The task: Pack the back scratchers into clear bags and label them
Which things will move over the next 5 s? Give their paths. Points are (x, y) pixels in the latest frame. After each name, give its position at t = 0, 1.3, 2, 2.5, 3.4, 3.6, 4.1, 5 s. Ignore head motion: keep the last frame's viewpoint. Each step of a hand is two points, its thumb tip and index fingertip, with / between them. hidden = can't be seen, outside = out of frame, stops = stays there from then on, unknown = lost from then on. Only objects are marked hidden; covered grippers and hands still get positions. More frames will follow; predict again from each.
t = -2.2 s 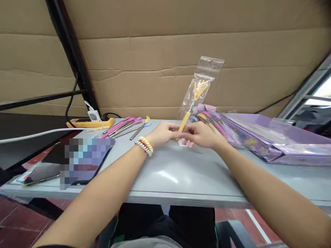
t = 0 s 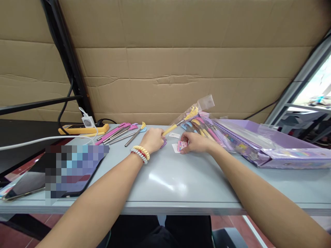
yellow back scratcher in clear bag: (183, 120) (180, 121) (181, 120) (183, 119) (193, 127) (190, 125) (171, 108) (161, 107)
left hand: (162, 137)/(163, 138) (161, 137)/(161, 139) (160, 137)/(161, 139) (163, 137)/(165, 139) (164, 135)/(168, 138) (163, 135)/(166, 139) (153, 126)/(155, 126) (147, 124)/(148, 124)
right hand: (182, 153)/(182, 143) (180, 151)/(183, 148) (178, 134)/(182, 132) (180, 128)/(183, 133) (180, 151)/(181, 145) (180, 151)/(181, 147) (181, 151)/(183, 142) (180, 152)/(181, 145)

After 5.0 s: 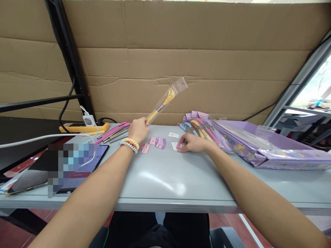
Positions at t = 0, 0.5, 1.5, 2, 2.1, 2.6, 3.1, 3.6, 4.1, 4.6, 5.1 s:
yellow back scratcher in clear bag: (161, 107) (165, 110) (170, 114) (172, 116) (173, 117) (176, 123) (176, 124) (176, 124) (176, 127) stops
purple label card: (161, 144) (160, 144) (163, 147) (170, 139) (175, 134) (197, 114) (206, 113) (211, 112) (209, 115) (206, 116) (203, 118)
left hand: (147, 124)/(148, 124) (149, 126)/(150, 125) (152, 128)/(153, 128) (153, 130)/(154, 130) (154, 130)/(155, 131) (155, 134)/(157, 135) (155, 135)/(157, 136) stops
right hand: (179, 151)/(180, 145) (164, 148)/(158, 143) (167, 150)/(161, 144) (171, 141)/(176, 146) (177, 136)/(181, 139) (197, 121)/(202, 124) (205, 118)/(209, 120) (208, 116)/(213, 115) (209, 117)/(209, 122) (205, 118)/(203, 116) (201, 121)/(204, 124)

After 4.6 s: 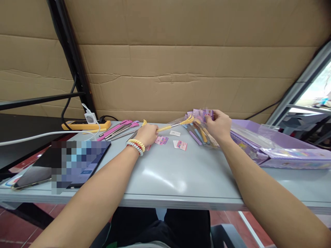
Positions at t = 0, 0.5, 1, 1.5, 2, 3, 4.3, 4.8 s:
yellow back scratcher in clear bag: (176, 125) (176, 127) (175, 129) (175, 125) (175, 126) (177, 125) (190, 110) (192, 113)
purple label card: (208, 114) (204, 117) (205, 118) (202, 119) (210, 115) (204, 115) (207, 84) (207, 89)
left hand: (155, 133)/(157, 134) (154, 134)/(156, 135) (154, 135)/(156, 134) (153, 133)/(155, 133) (153, 133)/(155, 133) (155, 133)/(156, 133) (176, 134)/(177, 134) (184, 133)/(173, 126)
right hand: (207, 116)/(205, 115) (202, 120)/(205, 123) (204, 121)/(203, 120) (198, 121)/(209, 119) (210, 116)/(207, 116) (200, 118)/(202, 115) (174, 131)/(173, 133) (174, 143)/(176, 140)

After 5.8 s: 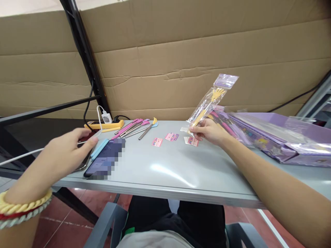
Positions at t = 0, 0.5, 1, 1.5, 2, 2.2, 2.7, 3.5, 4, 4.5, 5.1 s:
yellow back scratcher in clear bag: (209, 106) (208, 106) (208, 106) (208, 106) (207, 106) (207, 106) (207, 105) (206, 106) (206, 106) (207, 106) (203, 110)
purple label card: (226, 81) (226, 81) (226, 80) (225, 80) (224, 79) (224, 79) (225, 79) (224, 79) (224, 79) (223, 80) (217, 86)
black phone with dark screen: (83, 157) (88, 154) (88, 150) (76, 158) stops
left hand: (95, 137)/(90, 133) (105, 155)/(95, 147) (104, 153)/(94, 148) (95, 157)/(102, 150) (105, 146)/(111, 142) (108, 145)/(112, 141) (103, 151)/(115, 148) (101, 150)/(113, 149) (189, 150)/(189, 140) (199, 140)/(199, 131) (193, 140)/(189, 135)

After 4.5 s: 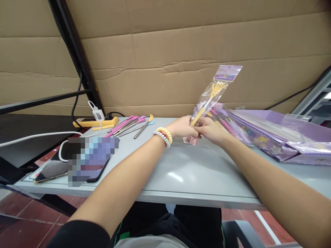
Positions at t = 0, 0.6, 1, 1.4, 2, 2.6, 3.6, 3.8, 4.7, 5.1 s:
yellow back scratcher in clear bag: (208, 103) (203, 107) (203, 107) (202, 109) (194, 116) (184, 115) (207, 111) (206, 111) (184, 99) (208, 88)
purple label card: (228, 73) (220, 80) (219, 81) (227, 84) (224, 101) (215, 111) (248, 101) (230, 89) (178, 66) (207, 57)
left hand: (199, 139)/(198, 130) (192, 139)/(188, 134) (195, 134)/(189, 136) (186, 132)/(185, 129) (175, 127)/(173, 123) (167, 118)/(163, 117) (183, 118)/(176, 117) (189, 131)/(182, 128) (195, 125)/(190, 122) (194, 123)/(189, 116)
right hand: (187, 132)/(191, 131) (185, 128)/(188, 132) (188, 126)/(191, 129) (192, 118)/(195, 121) (221, 98)/(218, 106) (209, 110)/(210, 115) (201, 112)/(197, 117) (198, 115)/(196, 120) (186, 129)/(190, 130) (207, 112)/(214, 114)

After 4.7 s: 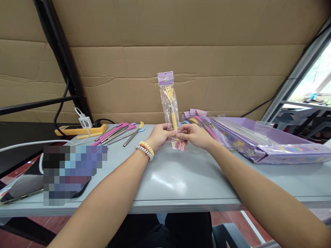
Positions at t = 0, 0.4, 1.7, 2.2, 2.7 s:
yellow back scratcher in clear bag: (172, 108) (192, 98) (213, 126) (210, 124) (208, 125)
purple label card: (165, 79) (189, 72) (208, 110) (199, 110) (200, 112)
left hand: (182, 132)/(178, 129) (181, 130)/(177, 123) (169, 140)/(172, 140) (170, 141)/(172, 140) (104, 191)/(109, 178)
right hand: (175, 136)/(178, 136) (192, 119)/(199, 121) (207, 130)/(212, 135) (218, 136)/(217, 137) (204, 126)/(207, 124)

